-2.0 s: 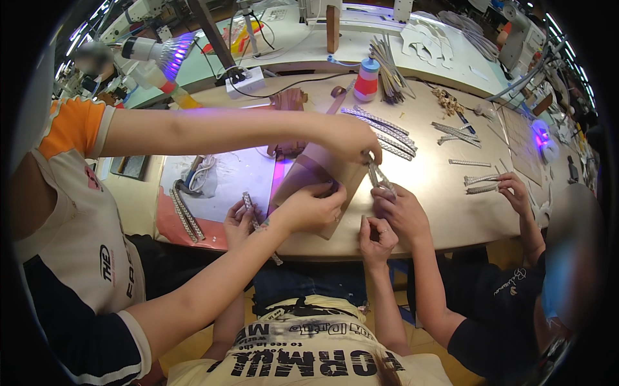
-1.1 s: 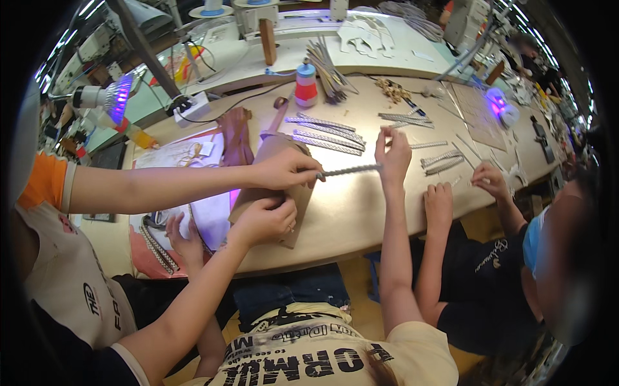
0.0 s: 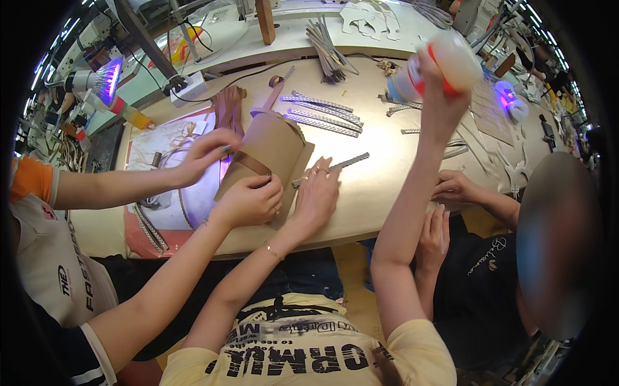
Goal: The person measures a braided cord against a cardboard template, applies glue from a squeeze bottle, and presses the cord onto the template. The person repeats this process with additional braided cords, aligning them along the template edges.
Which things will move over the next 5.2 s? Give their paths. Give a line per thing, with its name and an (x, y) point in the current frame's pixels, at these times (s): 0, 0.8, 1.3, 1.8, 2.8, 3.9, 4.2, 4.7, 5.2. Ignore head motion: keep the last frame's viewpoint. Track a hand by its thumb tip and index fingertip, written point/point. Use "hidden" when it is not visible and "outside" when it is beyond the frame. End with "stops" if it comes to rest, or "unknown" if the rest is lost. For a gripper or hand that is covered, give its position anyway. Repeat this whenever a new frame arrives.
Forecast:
glue squeeze bottle with red label and blue cap: (433, 70) (408, 143) (378, 128) (376, 130) (401, 133) (380, 127) (379, 127) (379, 130) (378, 136)
thin gray braided cord: (334, 168) (343, 193) (343, 194) (343, 194) hidden hidden (344, 194) stops
left hand: (336, 186)/(339, 172) (347, 186)/(354, 167) stops
right hand: (418, 53)/(428, 51) (400, 134)/(417, 132) (362, 124)/(385, 118) (367, 123)/(393, 115) (407, 118)/(415, 119) (365, 121)/(398, 109) (365, 122)/(396, 110) (365, 125)/(394, 112) (363, 132)/(391, 118)

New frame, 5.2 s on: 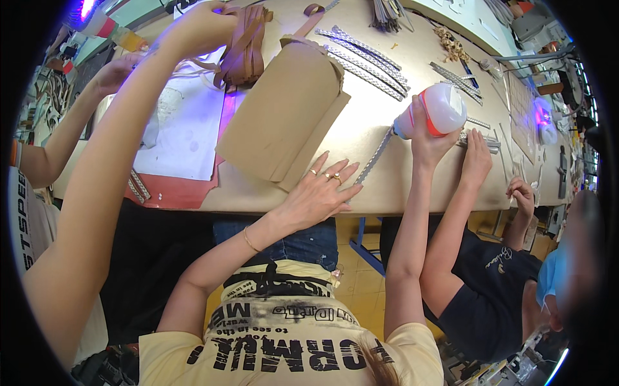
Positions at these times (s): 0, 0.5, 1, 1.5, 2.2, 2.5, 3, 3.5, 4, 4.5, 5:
glue squeeze bottle with red label and blue cap: (433, 113) (427, 124) (417, 138) (405, 153) (390, 172) (391, 175) (428, 180) (461, 178) (484, 180) (397, 75) (396, 77)
thin gray braided cord: (369, 166) (364, 172) (361, 176) (359, 179) (351, 187) (348, 191) (366, 173) (389, 156) (388, 159) (382, 160) (383, 160)
left hand: (348, 209)/(358, 187) (345, 208)/(347, 195) (344, 206)/(344, 199) (343, 207)/(338, 202) (343, 205)/(334, 200) (342, 203)/(336, 198) (349, 204)/(340, 192) (373, 178)/(368, 158) (366, 170)/(364, 167) stops
right hand: (414, 99)/(447, 96) (407, 111)/(443, 105) (395, 126)/(428, 117) (379, 145)/(404, 133) (364, 168)/(384, 153) (375, 169)/(387, 158) (438, 171)/(431, 162) (476, 174)/(472, 163) (500, 177)/(491, 161) (393, 91)/(414, 59) (379, 54)/(397, 35)

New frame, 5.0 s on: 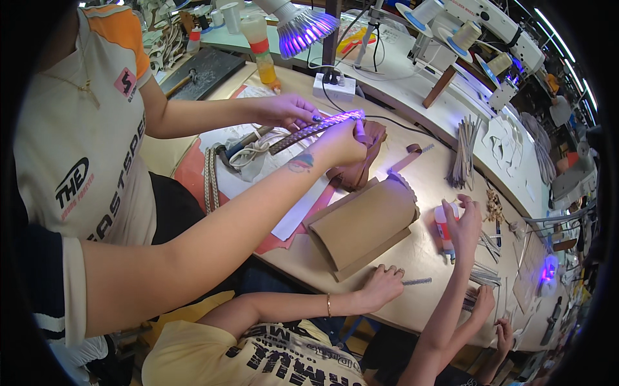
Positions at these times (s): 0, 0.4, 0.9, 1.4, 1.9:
thin gray braided cord: (408, 283) (406, 283) (409, 284) (408, 270) (412, 301)
left hand: (389, 288)/(389, 284) (389, 288)/(388, 285) (392, 287)/(390, 285) (392, 277)/(391, 269) (384, 311)/(388, 305)
right hand: (443, 206)/(461, 195) (405, 202)/(408, 193) (444, 299)/(443, 294) (429, 299)/(427, 293) (404, 304)/(404, 291)

